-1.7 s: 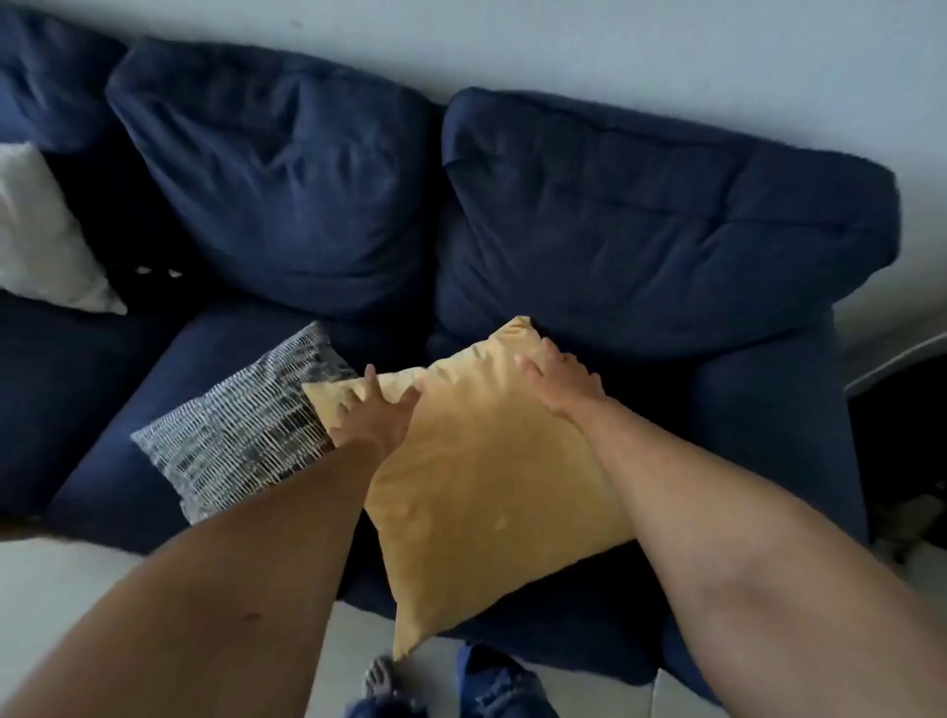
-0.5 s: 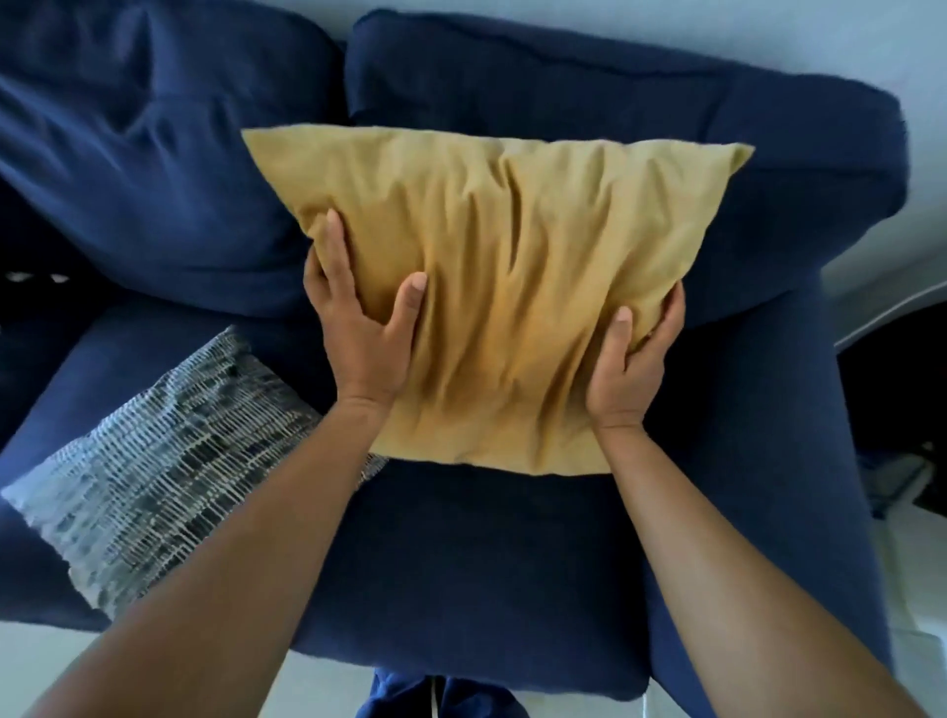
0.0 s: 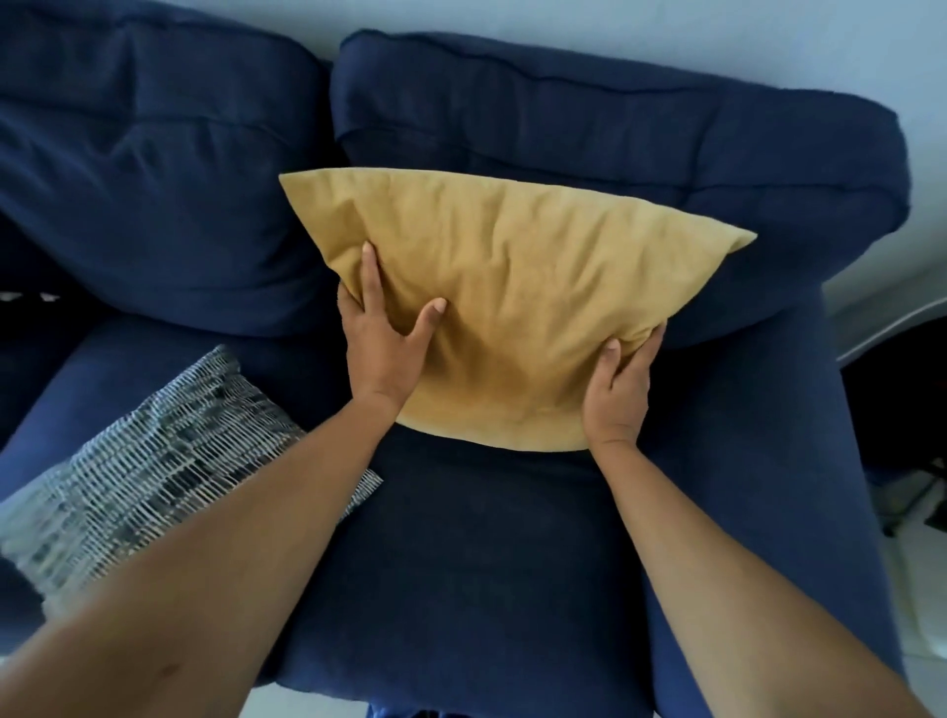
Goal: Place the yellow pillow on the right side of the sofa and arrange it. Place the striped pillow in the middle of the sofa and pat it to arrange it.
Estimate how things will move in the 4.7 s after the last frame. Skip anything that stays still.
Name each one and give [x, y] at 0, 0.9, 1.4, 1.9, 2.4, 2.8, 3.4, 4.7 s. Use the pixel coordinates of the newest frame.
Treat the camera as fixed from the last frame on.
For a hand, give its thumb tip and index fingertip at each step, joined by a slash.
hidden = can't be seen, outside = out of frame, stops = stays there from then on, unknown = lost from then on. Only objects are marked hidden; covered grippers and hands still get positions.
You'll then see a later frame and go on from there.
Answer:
yellow pillow: [511, 303] [504, 332] stops
black and white striped pillow: [178, 474] [178, 474] [131, 522] [110, 500] [110, 298] [104, 290] [66, 243] [85, 250]
left hand: [443, 294]/[363, 242] [259, 370]/[236, 339] [144, 429]/[130, 393] [109, 413]/[106, 389] [70, 296]/[31, 268] [40, 216]/[18, 207] outside [106, 234]/[89, 192]
right hand: [615, 341]/[663, 323] [427, 415]/[468, 375] [274, 480]/[336, 486] [229, 444]/[295, 438] [218, 303]/[264, 269] [253, 238]/[304, 230] [231, 224]/[270, 210] [118, 253]/[121, 202]

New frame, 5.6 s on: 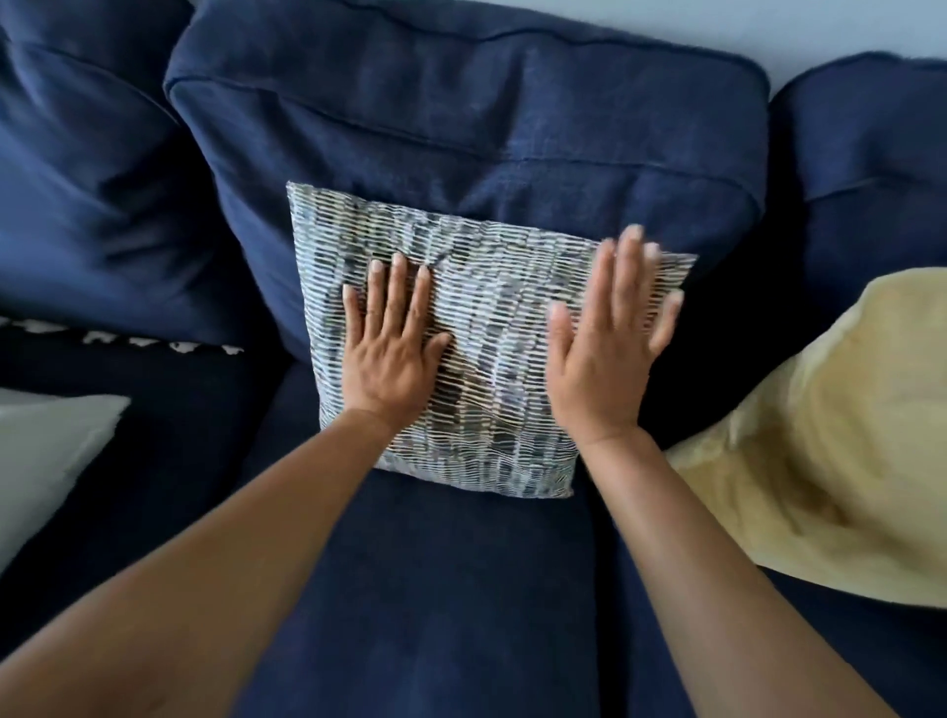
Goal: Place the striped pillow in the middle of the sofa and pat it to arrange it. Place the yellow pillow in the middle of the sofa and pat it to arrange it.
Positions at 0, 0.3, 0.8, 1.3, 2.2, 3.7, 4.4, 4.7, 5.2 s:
yellow pillow: [866, 452] [866, 452] [866, 452] [866, 452] [866, 452] [866, 452] [866, 452] [866, 452] [943, 437]
black and white striped pillow: [473, 340] [469, 339] [461, 339] [472, 335] [479, 352] [477, 356] [456, 362] stops
left hand: [443, 330]/[418, 272] [435, 332]/[412, 277] [496, 415]/[480, 356] [427, 396]/[399, 338] [392, 285]/[340, 233] [424, 336]/[390, 262] [708, 474]/[675, 395] [944, 526]/[823, 401] outside/[945, 297]
right hand: [567, 296]/[622, 243] [505, 338]/[520, 276] [565, 334]/[602, 277] [422, 411]/[412, 357] [578, 299]/[631, 245] [602, 333]/[625, 264] [889, 518]/[879, 464] outside outside

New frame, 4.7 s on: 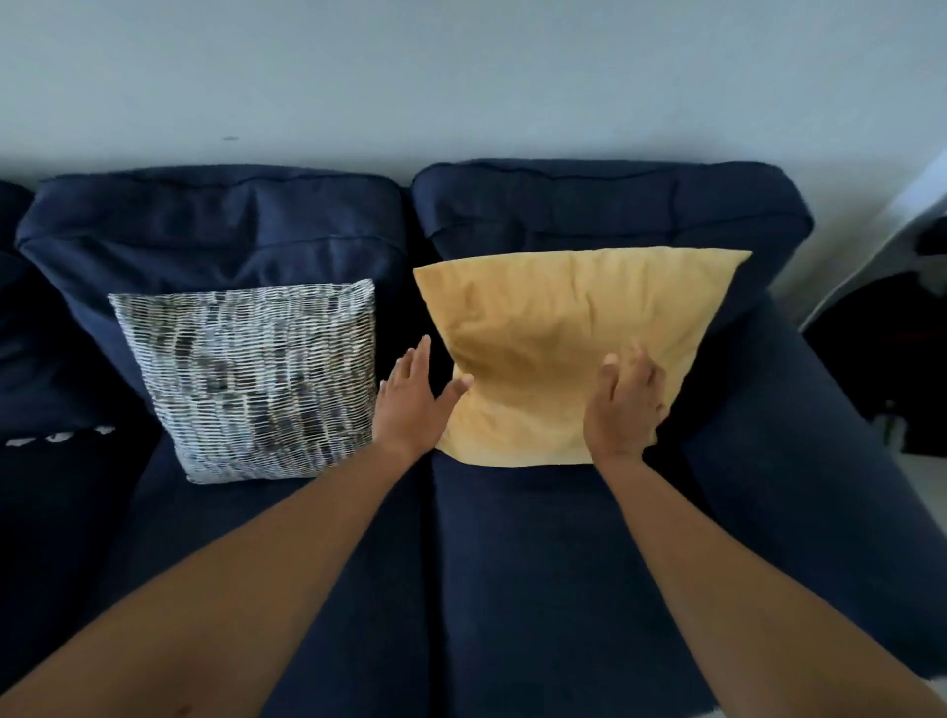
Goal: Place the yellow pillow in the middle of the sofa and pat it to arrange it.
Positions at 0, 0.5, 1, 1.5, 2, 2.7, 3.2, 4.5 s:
yellow pillow: [562, 355] [598, 342] [616, 351] [608, 346] [594, 343] [585, 339] [588, 341] [593, 339]
left hand: [465, 375]/[421, 335] [527, 293]/[451, 272] [539, 305]/[476, 285] [521, 298]/[456, 282] [575, 330]/[567, 293] [535, 284]/[518, 253] [608, 326]/[595, 283] [565, 325]/[529, 295]
right hand: [614, 360]/[634, 344] [677, 302]/[719, 288] [702, 312]/[732, 294] [694, 305]/[726, 286] [624, 331]/[619, 296] [636, 294]/[637, 263] [651, 293]/[660, 262] [639, 368]/[658, 333]

